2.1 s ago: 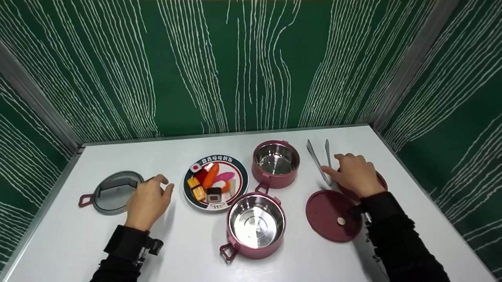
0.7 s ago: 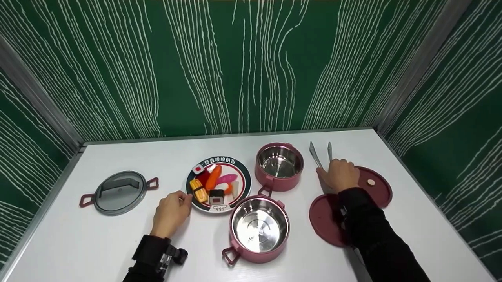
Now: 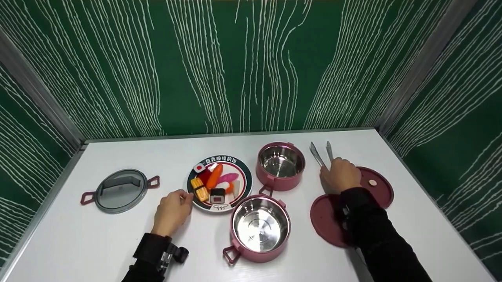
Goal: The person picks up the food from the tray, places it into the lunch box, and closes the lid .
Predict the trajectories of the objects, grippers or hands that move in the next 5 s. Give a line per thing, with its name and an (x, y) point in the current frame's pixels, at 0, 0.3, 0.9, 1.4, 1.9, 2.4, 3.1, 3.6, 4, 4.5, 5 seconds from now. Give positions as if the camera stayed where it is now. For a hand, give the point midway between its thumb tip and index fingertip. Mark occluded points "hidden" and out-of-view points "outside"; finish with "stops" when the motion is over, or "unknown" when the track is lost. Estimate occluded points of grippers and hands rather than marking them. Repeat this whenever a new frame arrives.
metal tongs: (325, 161) (325, 161) (325, 160) (325, 163) (332, 158) (332, 147) (279, 164) (258, 178) (255, 181) stops
right hand: (340, 168) (341, 167) (342, 164) (340, 165) (344, 163) (344, 151) (293, 170) (275, 184) (273, 186) stops

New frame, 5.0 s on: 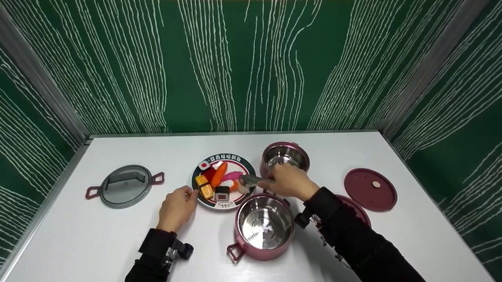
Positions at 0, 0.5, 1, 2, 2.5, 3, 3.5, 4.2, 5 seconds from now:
metal tongs: (258, 182) (258, 181) (257, 184) (262, 176) (271, 162) (291, 156) (296, 159) (293, 162) (285, 153)
pale toy dumpling: (242, 188) (242, 187) (241, 189) (240, 179) (248, 162) (270, 153) (278, 159) (275, 164) (275, 163)
right hand: (275, 187) (277, 187) (277, 188) (280, 182) (287, 170) (307, 162) (311, 166) (309, 170) (300, 159)

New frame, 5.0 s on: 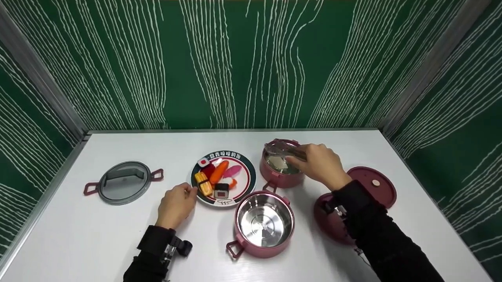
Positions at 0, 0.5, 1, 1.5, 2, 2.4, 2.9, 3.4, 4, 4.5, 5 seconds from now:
metal tongs: (285, 151) (250, 173) (242, 186) (239, 187) (239, 187) (241, 185) (249, 174) (273, 157) (295, 155) (295, 159) (294, 161)
black sushi roll: (221, 190) (221, 190) (221, 190) (221, 190) (221, 191) (222, 189) (227, 178) (251, 154) (275, 152) (276, 158) (274, 160)
right hand: (300, 157) (267, 177) (258, 188) (259, 191) (259, 190) (260, 188) (270, 180) (288, 163) (309, 159) (310, 163) (308, 167)

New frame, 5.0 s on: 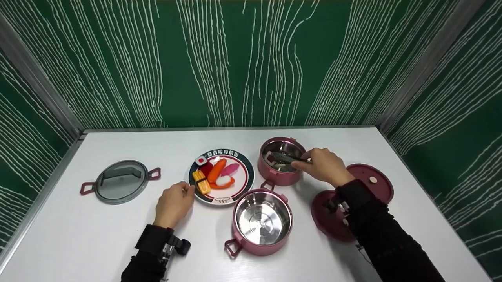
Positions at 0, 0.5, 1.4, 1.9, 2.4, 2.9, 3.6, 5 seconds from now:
metal tongs: (292, 159) (291, 158) (252, 172) (245, 179) (244, 181) (244, 181) (267, 166) (308, 159)
orange and white shrimp sushi: (224, 183) (224, 183) (224, 183) (224, 183) (223, 182) (223, 182) (247, 164) (286, 154)
left hand: (203, 190) (203, 190) (203, 190) (203, 190) (203, 190) (203, 190) (201, 176) (275, 161)
right hand: (306, 164) (304, 163) (271, 178) (266, 184) (260, 181) (261, 182) (286, 172) (324, 165)

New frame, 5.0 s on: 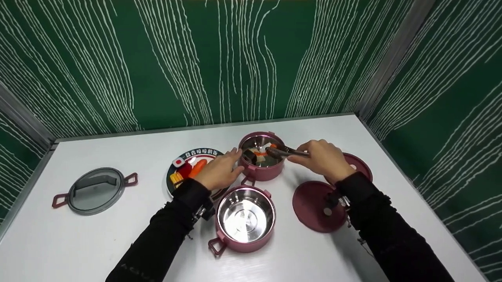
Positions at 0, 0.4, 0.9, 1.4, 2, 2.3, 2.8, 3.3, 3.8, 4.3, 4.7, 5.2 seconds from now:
metal tongs: (285, 152) (282, 149) (282, 146) (271, 150) (240, 161) (231, 164) (224, 168) (223, 168) (221, 168) (222, 171) (227, 172) (235, 167)
orange and white shrimp sushi: (264, 149) (261, 151) (265, 161) stops
left hand: (252, 157) (253, 158) (252, 159) (240, 152) (197, 152) (181, 161) (175, 169) (176, 173) (177, 173) (177, 172) (180, 164) (208, 154)
right hand: (302, 157) (298, 153) (300, 152) (288, 153) (260, 167) (252, 168) (244, 170) (245, 170) (241, 168) (241, 172) (247, 174) (254, 170)

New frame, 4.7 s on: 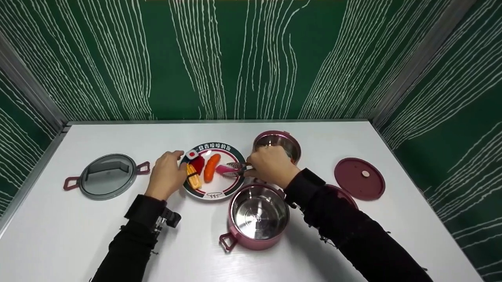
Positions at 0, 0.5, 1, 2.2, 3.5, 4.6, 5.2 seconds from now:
metal tongs: (241, 168) (251, 164) (273, 156) (292, 149) (280, 158) (239, 160) (226, 162)
pink-purple toy food slice: (226, 169) (231, 163) (250, 151) (279, 146) stops
left hand: (194, 156) (223, 149) (249, 148) (267, 158) (240, 155) (190, 170) (191, 171)
right hand: (261, 172) (270, 168) (291, 163) (310, 155) (296, 162) (257, 167) (245, 168)

